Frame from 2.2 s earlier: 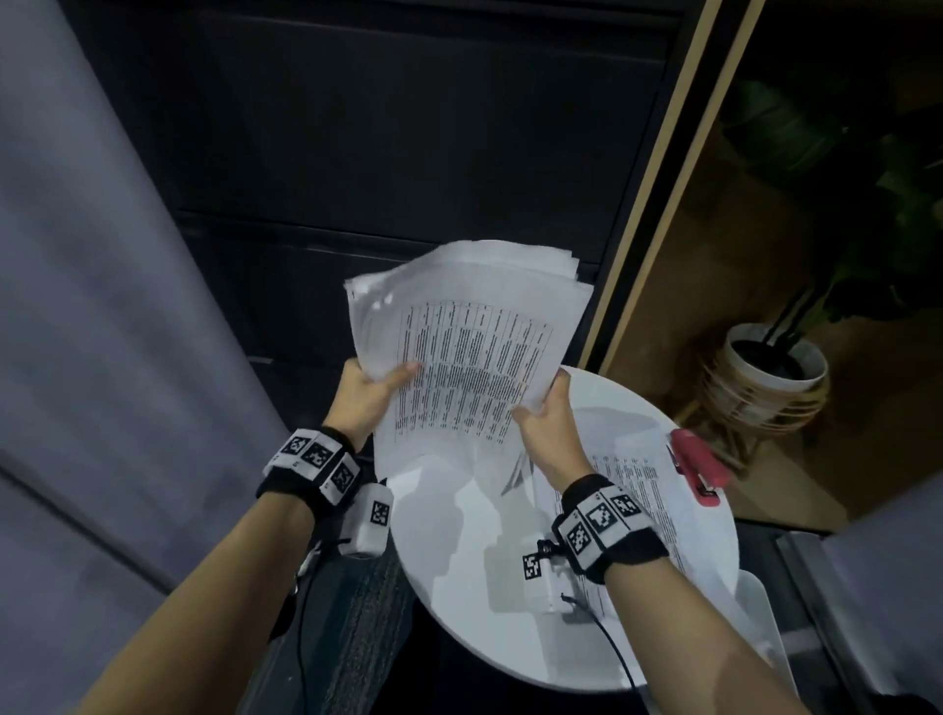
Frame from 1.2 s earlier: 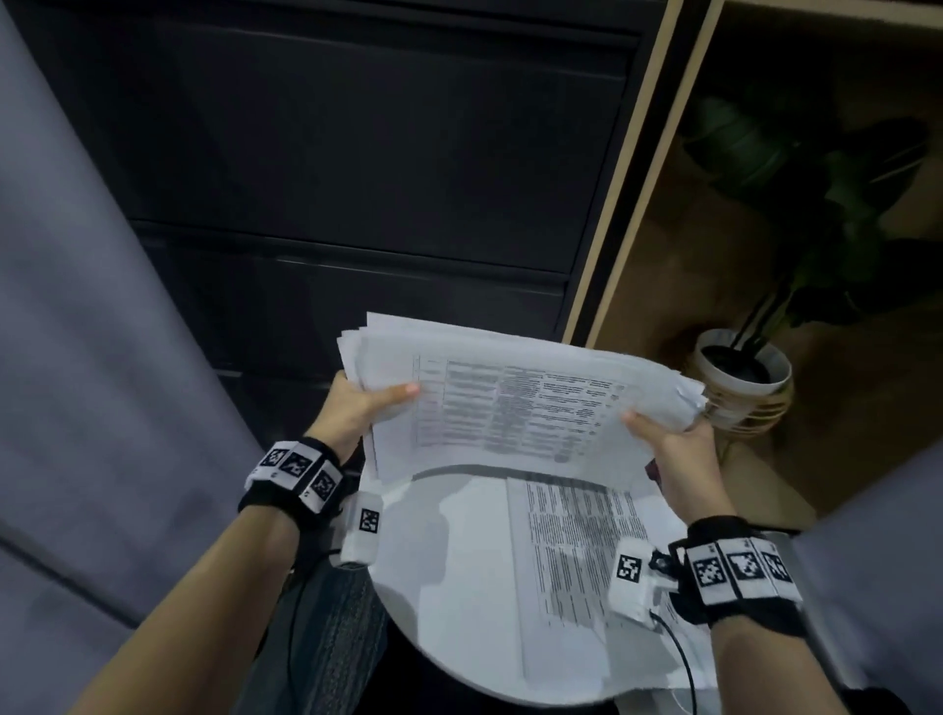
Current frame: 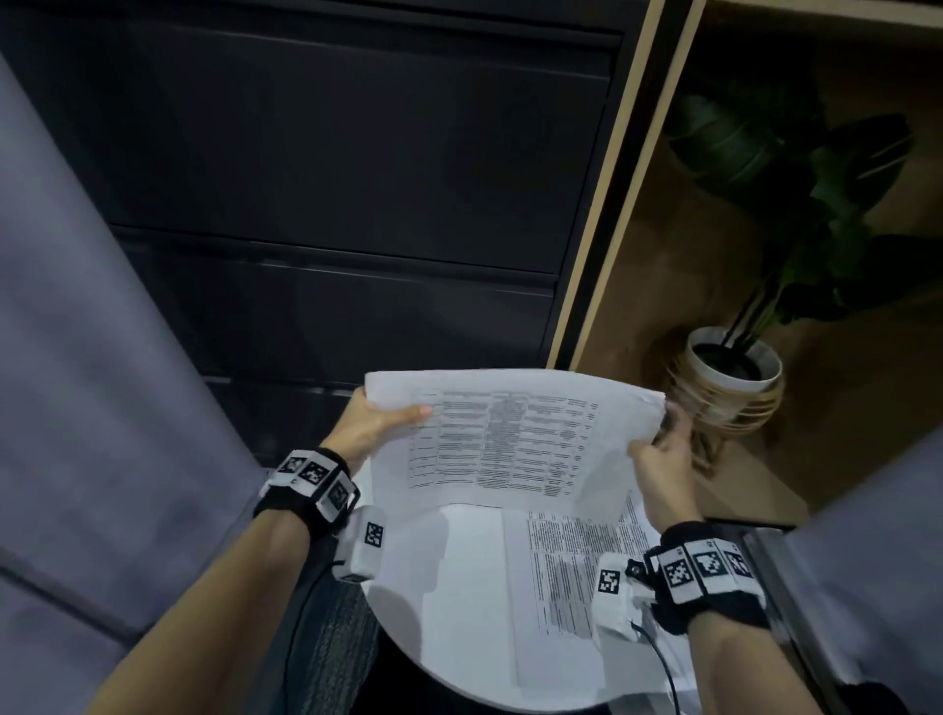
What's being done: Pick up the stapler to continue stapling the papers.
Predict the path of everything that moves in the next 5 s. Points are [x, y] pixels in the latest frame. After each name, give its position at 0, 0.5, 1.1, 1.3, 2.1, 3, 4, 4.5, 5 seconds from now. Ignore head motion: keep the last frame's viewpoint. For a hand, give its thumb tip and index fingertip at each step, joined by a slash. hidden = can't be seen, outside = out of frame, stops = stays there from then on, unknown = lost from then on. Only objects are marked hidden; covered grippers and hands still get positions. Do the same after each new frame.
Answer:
thick stack of printed papers: [508, 442] [504, 431] [497, 327] [465, 336] [427, 375] [590, 542] [587, 546] [478, 496] [466, 499]
left hand: [437, 409]/[430, 388] [428, 412]/[422, 397] [398, 338]/[330, 299] [420, 363]/[417, 345] [393, 391]/[389, 398] [514, 526]/[506, 524] [528, 522]/[511, 498] [442, 508]/[415, 472] [429, 475]/[405, 428]
right hand: [636, 445]/[657, 399] [613, 440]/[664, 392] [585, 330]/[574, 328] [542, 363]/[534, 345] [501, 423]/[513, 399] [663, 542]/[662, 536] [635, 543]/[638, 515] [527, 521]/[529, 489] [515, 525]/[525, 492]

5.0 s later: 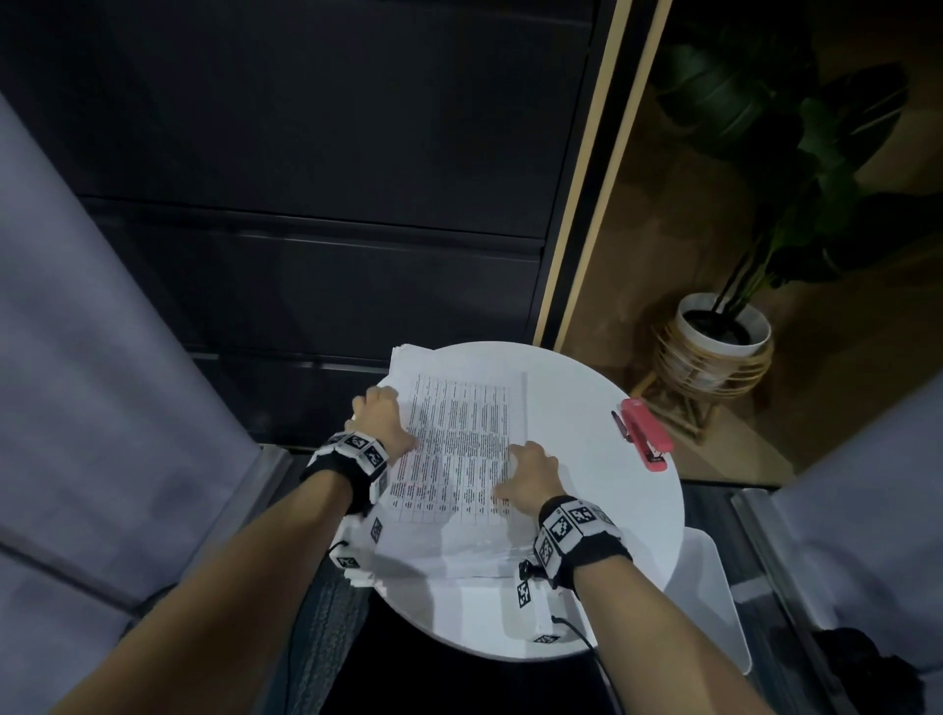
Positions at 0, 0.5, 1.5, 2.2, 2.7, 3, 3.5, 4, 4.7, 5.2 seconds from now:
red stapler: [644, 433] [644, 433] [644, 433] [644, 433] [636, 413] [648, 404] [625, 349] [570, 338] [574, 341] [605, 435]
thick stack of printed papers: [451, 460] [441, 374] stops
thin set of printed papers: hidden hidden [470, 372] [489, 332] [508, 460] [514, 469] [526, 476] [523, 499] [528, 506] [525, 426]
left hand: [417, 442]/[392, 396] [410, 394]/[406, 388] [424, 345]/[430, 336] [449, 317]/[435, 314] [469, 433]/[418, 420] [468, 453]/[437, 445] [494, 458]/[483, 443] [510, 463]/[502, 444] [519, 479]/[516, 456] [478, 411]/[434, 404]
right hand: [502, 487]/[513, 455] [496, 490]/[510, 443] [516, 403]/[521, 388] [540, 366]/[545, 342] [634, 417]/[646, 438] [637, 426]/[648, 431] [664, 313]/[645, 326] [592, 292]/[575, 309] [608, 297]/[587, 314] [618, 386]/[594, 412]

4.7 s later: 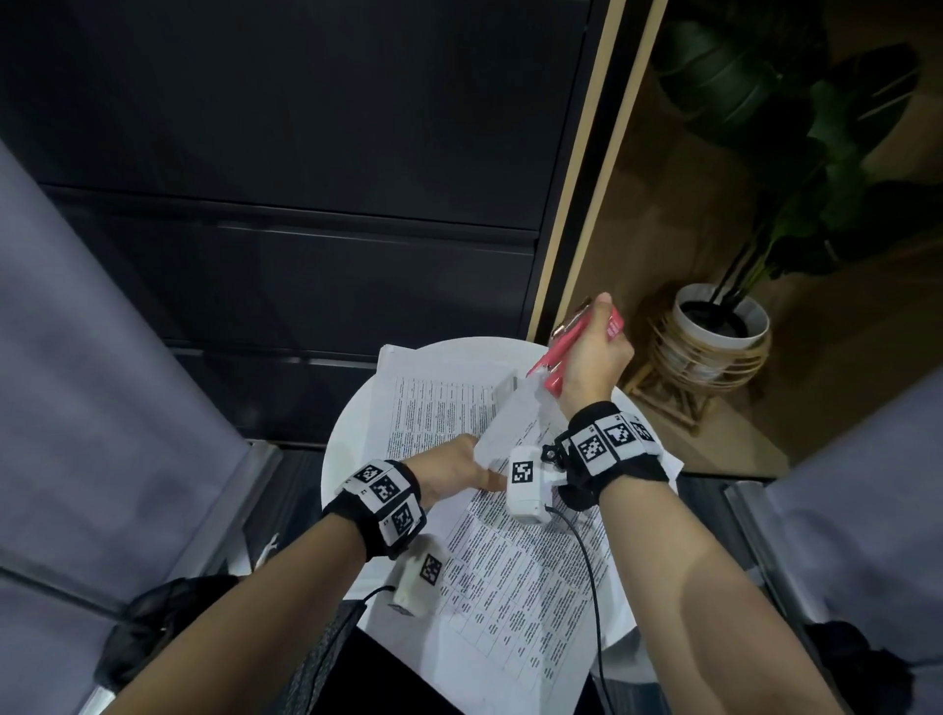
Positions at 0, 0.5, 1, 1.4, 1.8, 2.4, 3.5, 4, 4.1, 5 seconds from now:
red stapler: [570, 346] [602, 443] [674, 479] [651, 469] [580, 486] [570, 483] hidden hidden hidden [572, 482]
thin set of printed papers: [516, 553] [515, 453] [624, 478] [600, 476] [636, 467] stops
thin set of printed papers: hidden hidden hidden hidden hidden [436, 461] [453, 411] [467, 351] [468, 347] [456, 480]
left hand: [511, 490]/[509, 464] [469, 416]/[424, 407] [491, 458]/[449, 406] [453, 479]/[421, 414] [402, 440]/[346, 387] [382, 426]/[375, 421] [407, 370]/[409, 361] [429, 324]/[395, 322] [424, 314]/[393, 320] [393, 416]/[402, 413]
right hand: [607, 299]/[584, 316] [616, 389]/[591, 417] [664, 421]/[672, 452] [651, 417]/[667, 451] [567, 426]/[584, 450] [556, 410]/[583, 413] [504, 400]/[506, 384] [528, 348]/[542, 317] [532, 345]/[536, 319] [565, 419]/[581, 418]

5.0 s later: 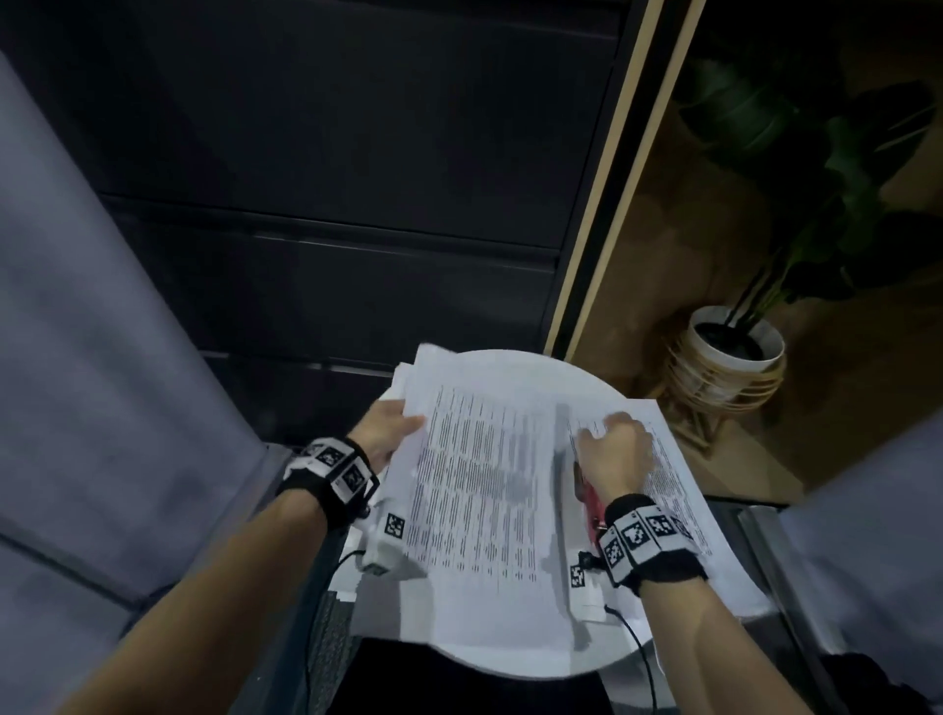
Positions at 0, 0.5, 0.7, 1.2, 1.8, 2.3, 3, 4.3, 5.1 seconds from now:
red stapler: [588, 494] [608, 449] [618, 388] [540, 358] [525, 346] [519, 343] [530, 341] [685, 475] [662, 501]
thin set of printed papers: [474, 486] [470, 506] [471, 508] [445, 521] [449, 534] [455, 548] [452, 543] [628, 456] [641, 466]
left hand: [417, 422]/[424, 420] [416, 446]/[424, 446] [429, 433]/[442, 432] [447, 428]/[464, 430] [455, 429]/[471, 431] [462, 427]/[474, 431] [469, 429]/[480, 441] [555, 456]/[546, 398] [563, 474]/[560, 472]
right hand: [583, 431]/[598, 431] [614, 421]/[621, 439] [639, 349]/[621, 372] [556, 315]/[541, 336] [545, 300]/[525, 321] [552, 297]/[523, 320] [560, 292]/[538, 312] [702, 416]/[693, 448] [675, 446]/[677, 474]

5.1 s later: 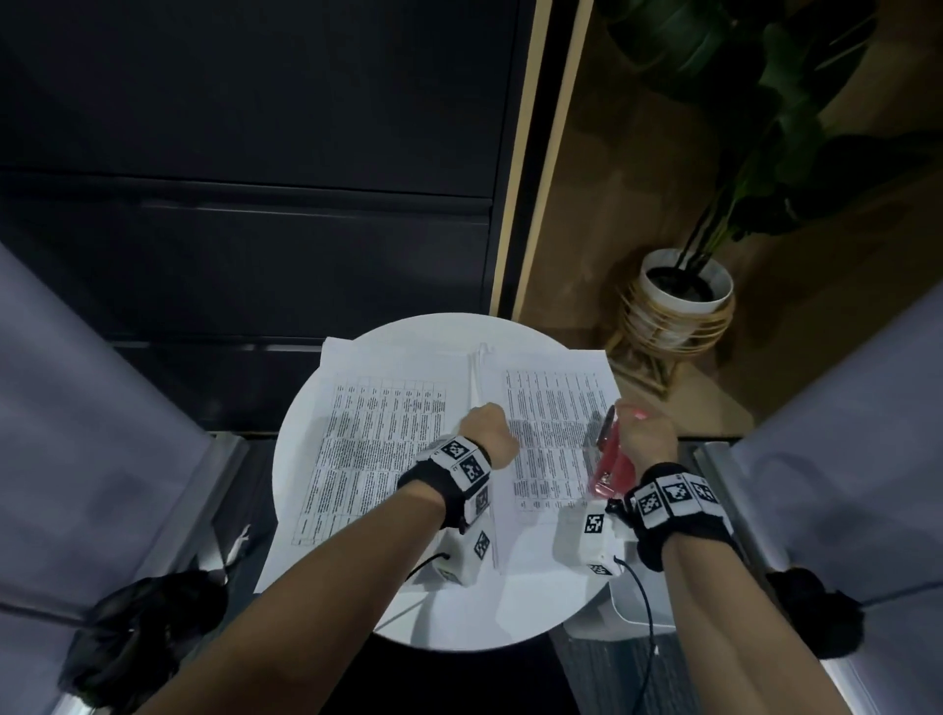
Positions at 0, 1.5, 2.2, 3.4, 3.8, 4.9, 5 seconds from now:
red stapler: [611, 454] [528, 453] [461, 393] [475, 357] [512, 279] [427, 302] [431, 301]
thin set of printed papers: [548, 442] [563, 428] stops
thin set of printed papers: hidden [355, 465] [207, 465] [77, 489] [213, 606] [145, 670] [206, 637]
left hand: [507, 439]/[502, 439] [343, 421]/[332, 418] [334, 358]/[340, 346] [326, 290]/[348, 293] [366, 387]/[383, 390] [414, 423]/[424, 430] [400, 449]/[408, 451]
right hand: [620, 400]/[624, 426] [544, 406]/[541, 434] [461, 328]/[448, 357] [495, 284]/[482, 313] [567, 217]/[535, 239] [454, 229]/[431, 266] [474, 233]/[448, 261]

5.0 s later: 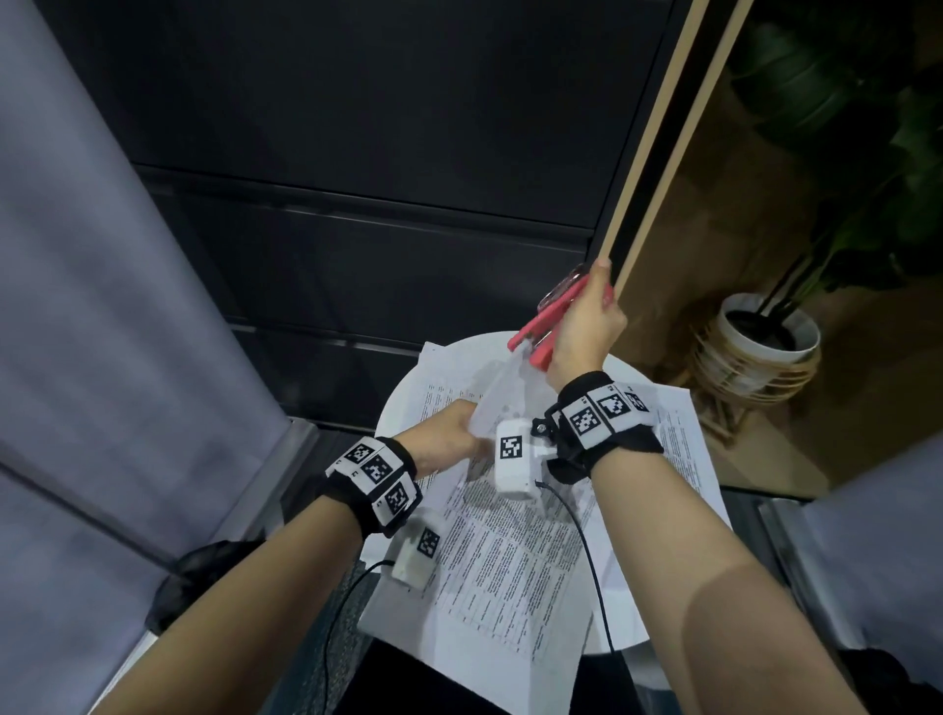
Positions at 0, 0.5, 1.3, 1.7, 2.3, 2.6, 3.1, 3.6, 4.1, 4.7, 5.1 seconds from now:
red stapler: [553, 317] [583, 462] [697, 491] [667, 462] [607, 473] [604, 473] [566, 430] [570, 384] [653, 294] [548, 261] [552, 265]
thin set of printed papers: [498, 538] [496, 450] [672, 462] [668, 443] stops
thin set of printed papers: hidden hidden hidden hidden hidden [480, 459] [488, 412] [505, 354] [495, 430] [511, 468] [520, 485]
left hand: [502, 449]/[508, 452] [439, 402]/[445, 388] [567, 473]/[571, 468] [517, 403]/[476, 368] [444, 434]/[405, 397] [432, 425]/[424, 413] [455, 382]/[451, 367] [468, 310]/[459, 303] [467, 342]/[479, 351] [509, 364]/[498, 371] [516, 378]/[517, 398]
right hand: [603, 260]/[573, 282] [581, 396]/[562, 430] [721, 437]/[712, 467] [702, 412]/[688, 433] [634, 426]/[621, 452] [630, 425]/[617, 455] [566, 363]/[552, 399] [582, 316]/[582, 354] [733, 233]/[693, 254] [602, 188]/[567, 227] [604, 185]/[573, 233]

